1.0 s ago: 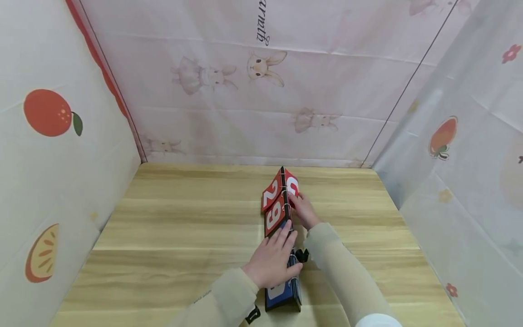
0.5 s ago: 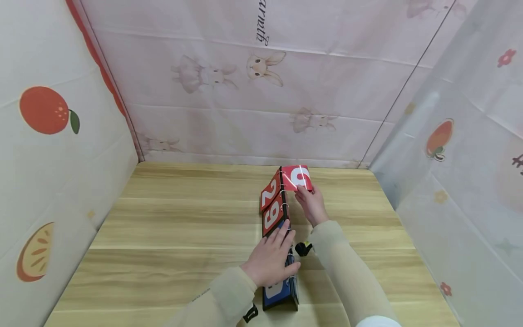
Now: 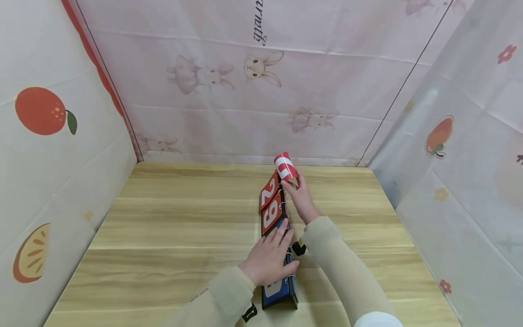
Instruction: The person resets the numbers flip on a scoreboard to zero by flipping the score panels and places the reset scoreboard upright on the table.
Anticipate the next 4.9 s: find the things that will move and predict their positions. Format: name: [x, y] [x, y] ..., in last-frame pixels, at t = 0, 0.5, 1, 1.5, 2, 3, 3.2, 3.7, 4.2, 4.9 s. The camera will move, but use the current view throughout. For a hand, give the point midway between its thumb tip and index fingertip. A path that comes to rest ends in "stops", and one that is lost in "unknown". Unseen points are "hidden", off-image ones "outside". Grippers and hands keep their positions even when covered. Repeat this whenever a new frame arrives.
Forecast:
right hand: [284, 172] [276, 180] [268, 189] [282, 188] [278, 194] [302, 177] [288, 175] [273, 180] [270, 182] [267, 183]

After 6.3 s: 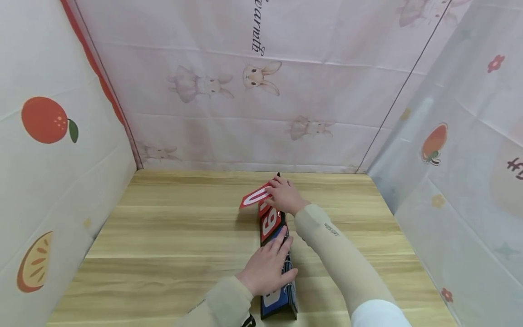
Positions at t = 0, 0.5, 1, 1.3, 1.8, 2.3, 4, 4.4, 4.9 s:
right hand: [262, 194] [280, 186] [279, 211] [279, 211] [292, 206] [294, 203] [287, 209] [280, 217] [279, 215]

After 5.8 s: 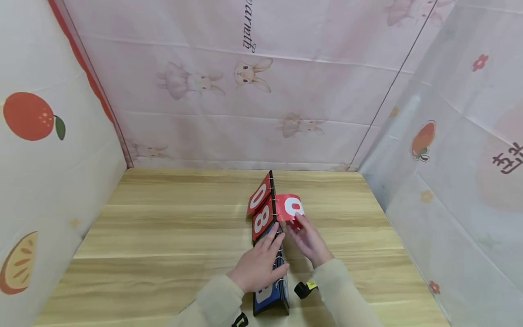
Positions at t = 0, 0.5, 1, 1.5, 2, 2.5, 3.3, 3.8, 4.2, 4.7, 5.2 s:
right hand: [292, 210] [293, 201] [280, 201] [266, 213] [268, 214] [276, 219] [278, 217] [286, 214] [302, 214] [277, 211] [264, 214]

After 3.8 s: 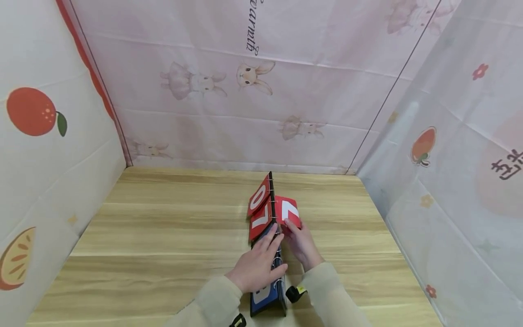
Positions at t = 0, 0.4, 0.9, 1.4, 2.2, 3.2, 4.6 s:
right hand: [285, 214] [300, 214] [276, 211] [264, 214] [260, 217] [274, 208] [283, 211]

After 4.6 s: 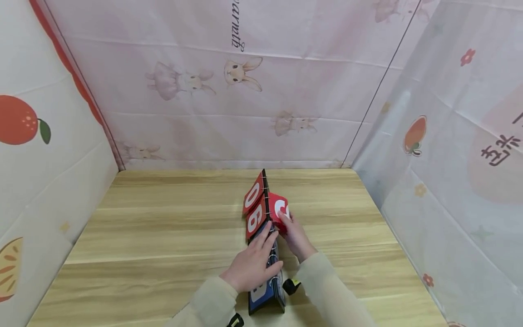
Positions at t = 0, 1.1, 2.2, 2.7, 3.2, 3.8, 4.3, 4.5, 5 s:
right hand: [278, 209] [261, 203] [267, 213] [278, 209] [275, 200] [273, 199] [273, 200] [271, 202] [257, 216]

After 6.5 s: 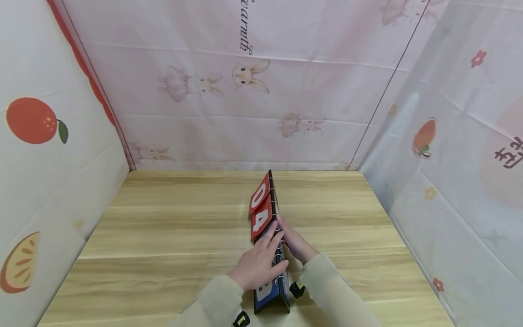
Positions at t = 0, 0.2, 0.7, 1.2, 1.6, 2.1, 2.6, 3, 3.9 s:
right hand: [272, 215] [274, 214] [285, 210] [293, 202] [296, 198] [280, 199] [266, 205] [259, 215] [276, 216]

